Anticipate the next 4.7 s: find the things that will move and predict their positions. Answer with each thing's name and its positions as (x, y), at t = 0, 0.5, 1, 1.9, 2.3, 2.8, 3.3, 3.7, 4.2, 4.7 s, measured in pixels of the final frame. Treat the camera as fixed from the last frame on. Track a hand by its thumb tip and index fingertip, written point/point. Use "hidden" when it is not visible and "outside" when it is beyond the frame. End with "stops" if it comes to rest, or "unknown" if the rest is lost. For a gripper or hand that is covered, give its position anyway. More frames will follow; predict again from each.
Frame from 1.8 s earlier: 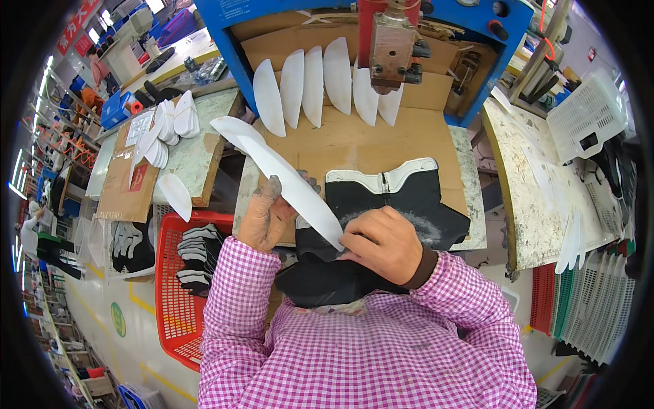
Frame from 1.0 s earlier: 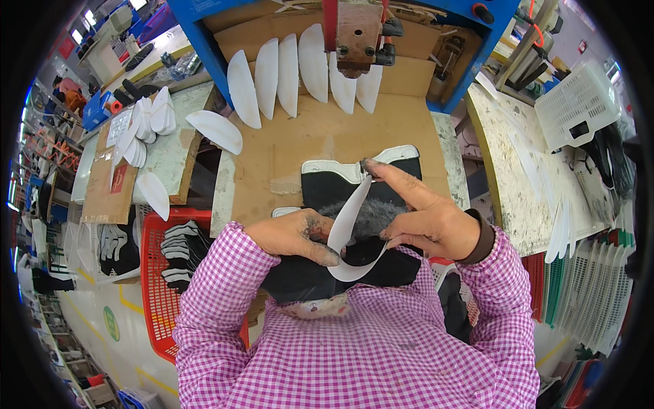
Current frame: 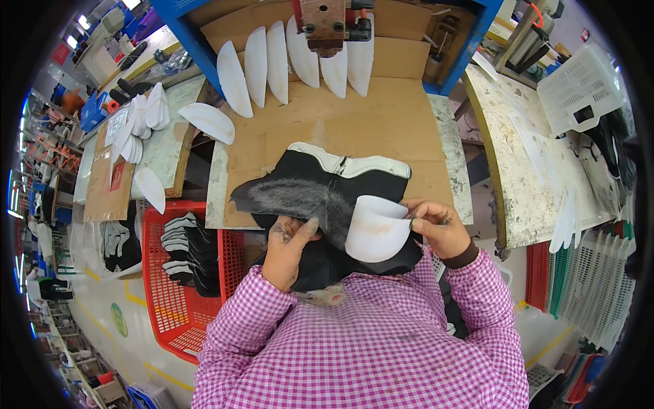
white half-moon stiffener piece: (376, 231) (333, 223) (308, 220) (307, 221) (305, 222) (301, 227) (295, 221) (281, 200) (307, 191) (315, 205)
black shoe upper with white collar: (329, 196) (300, 205) (283, 201) (284, 200) (289, 193) (286, 190) (281, 186) (266, 169) (300, 163) (316, 175)
left hand: (312, 222)/(310, 211) (296, 226)/(295, 212) (301, 227)/(297, 219) (300, 239)/(302, 217) (295, 228)/(296, 215) (301, 222)/(295, 210) (295, 199)/(296, 184) (267, 195)/(270, 181) (272, 196)/(276, 175) (283, 214)/(286, 204)
right hand: (413, 223)/(414, 225) (382, 240)/(382, 230) (343, 240)/(338, 227) (341, 246)/(334, 232) (341, 253)/(337, 241) (321, 242)/(315, 225) (308, 232)/(302, 220) (345, 247)/(333, 222) (391, 198)/(385, 184) (396, 202)/(390, 189)

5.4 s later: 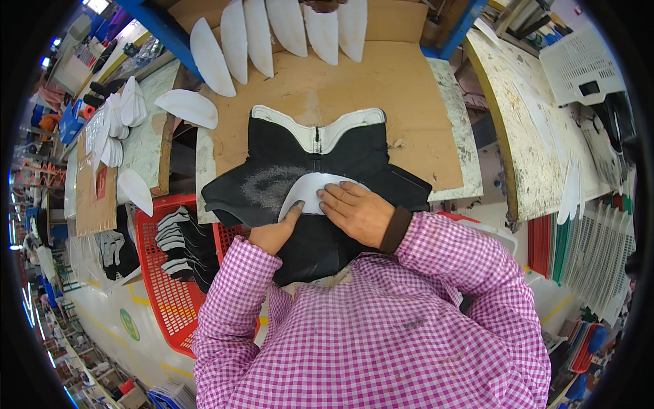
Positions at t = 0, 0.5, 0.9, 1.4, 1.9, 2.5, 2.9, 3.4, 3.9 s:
white half-moon stiffener piece: (311, 192) (314, 192) (318, 192) (343, 161) (369, 172) (389, 160) (402, 152) hidden hidden
black shoe upper with white collar: (317, 169) (354, 174) (333, 168) (324, 131) (355, 140) (358, 162) (399, 122) (448, 119) (370, 185)
left hand: (299, 206)/(292, 194) (328, 221)/(330, 184) (309, 204)/(295, 172) (277, 186)/(271, 166) (332, 206)/(314, 183) (364, 214)/(350, 180) (377, 237)/(373, 200) (403, 223)/(406, 181) (393, 257)/(389, 209)
right hand: (341, 218)/(326, 203) (348, 224)/(332, 204) (340, 221)/(329, 207) (400, 235)/(385, 211) (380, 174)/(384, 150) (365, 191)/(368, 160) (420, 155)/(427, 139) (419, 241)/(480, 155) (385, 223)/(393, 167)

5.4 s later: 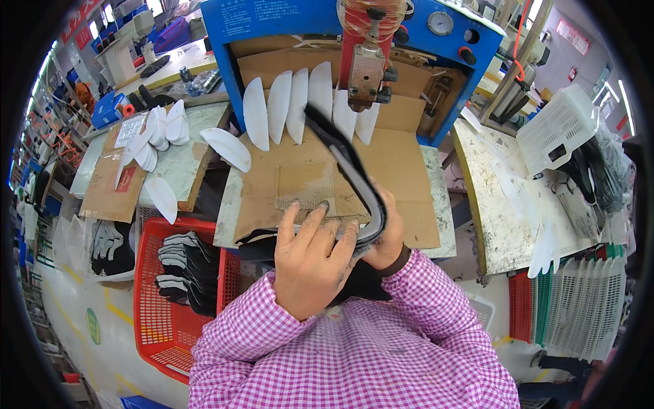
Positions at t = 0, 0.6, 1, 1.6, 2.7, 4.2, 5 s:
black shoe upper with white collar: (360, 194) (338, 198) (264, 192) (213, 281) (199, 315) hidden hidden
black shoe upper with white collar: (360, 281) (360, 281) (360, 281) (360, 281) (315, 271) (323, 148) (391, 167)
left hand: (350, 251)/(349, 229) (328, 247)/(323, 228) (213, 231)/(201, 221) (188, 303)/(179, 267) (177, 313)/(179, 310) (246, 172)/(256, 162) (316, 164)/(328, 163)
right hand: (342, 227)/(362, 184) (329, 268)/(352, 187) (325, 256)/(321, 215) (235, 274)/(210, 256) (344, 267)/(341, 244) (387, 156)/(381, 156) (467, 204)/(466, 195)

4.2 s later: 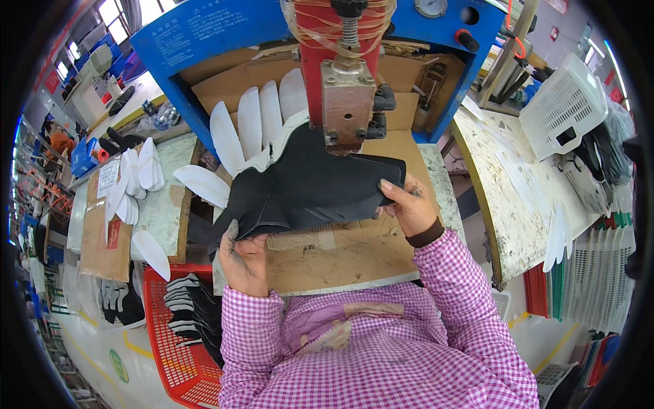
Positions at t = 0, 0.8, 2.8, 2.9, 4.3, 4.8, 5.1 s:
white half-moon stiffener piece: (202, 185) (202, 185) (202, 185) (202, 185) (206, 187) (196, 198) (196, 211)
black shoe upper with white collar: (307, 189) (392, 189) (302, 185) (314, 185) (341, 255) stops
left hand: (227, 224)/(236, 209) (302, 205)/(317, 198) (215, 215)/(213, 198) (219, 216)/(216, 199) (204, 199)/(205, 176) (202, 208)/(204, 175) (217, 223)/(198, 195)
right hand: (385, 180)/(378, 179) (479, 214)/(476, 203) (409, 190)/(405, 179) (415, 190)/(411, 179) (445, 256)/(448, 238) (437, 261)/(435, 245) (386, 271)/(381, 242)

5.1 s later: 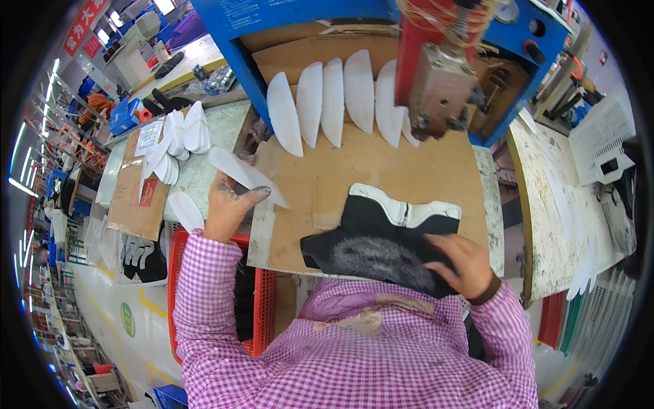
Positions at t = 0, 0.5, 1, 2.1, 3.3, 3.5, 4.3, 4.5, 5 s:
white half-moon stiffener piece: (248, 177) (320, 225) (364, 288) (432, 260) (365, 270) (361, 269) (356, 268) stops
black shoe upper with white collar: (383, 243) (383, 243) (383, 243) (383, 243) (356, 238) (354, 237) stops
left hand: (266, 192)/(248, 162) (301, 205)/(314, 189) (357, 302)/(373, 243) (359, 284)/(363, 277) (343, 260)/(342, 257) (344, 259)/(341, 259) (342, 260)/(344, 253) stops
right hand: (430, 267)/(431, 237) (376, 285)/(375, 270) (419, 270)/(423, 267) (454, 272)/(461, 272) (398, 287)/(398, 278) (395, 287)/(394, 278) (386, 287)/(383, 273) (388, 284)/(386, 276) (381, 288)/(381, 277)

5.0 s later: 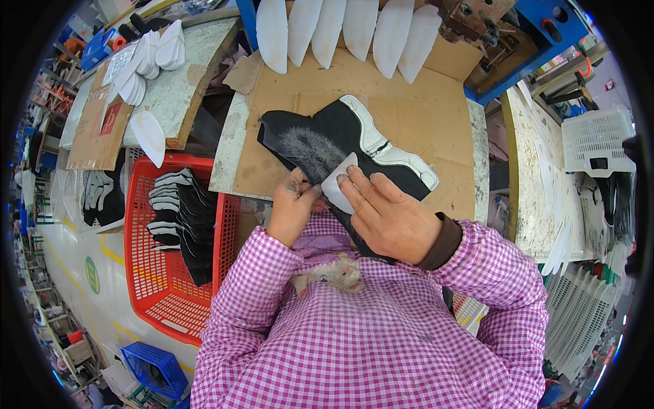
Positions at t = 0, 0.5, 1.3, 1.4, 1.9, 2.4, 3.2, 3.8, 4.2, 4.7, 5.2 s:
white half-moon stiffener piece: (338, 186) (335, 187) (319, 174) (318, 172) (337, 174) (305, 133) (352, 178) (356, 188) (350, 179) (363, 184) (377, 189)
black shoe upper with white collar: (339, 155) (338, 156) (342, 143) (341, 143) (350, 138) (335, 99) (376, 149) (373, 160) (376, 154) (409, 161) (404, 164)
left hand: (318, 188)/(321, 175) (309, 185)/(317, 169) (333, 179)/(327, 166) (332, 179)/(327, 165) (332, 155)/(331, 138) (272, 115)/(261, 103) (326, 165)/(318, 149) (328, 181)/(326, 156) (349, 183)/(346, 170) (375, 207)/(387, 174) (345, 206)/(340, 177)
right hand: (367, 220)/(368, 207) (364, 227)/(370, 218) (343, 196)/(344, 182) (338, 189)/(340, 175) (353, 204)/(352, 199) (454, 245)/(507, 172) (426, 194)/(428, 175) (446, 199)/(444, 182) (363, 221)/(360, 186) (370, 219)/(366, 189) (495, 181)/(487, 170)

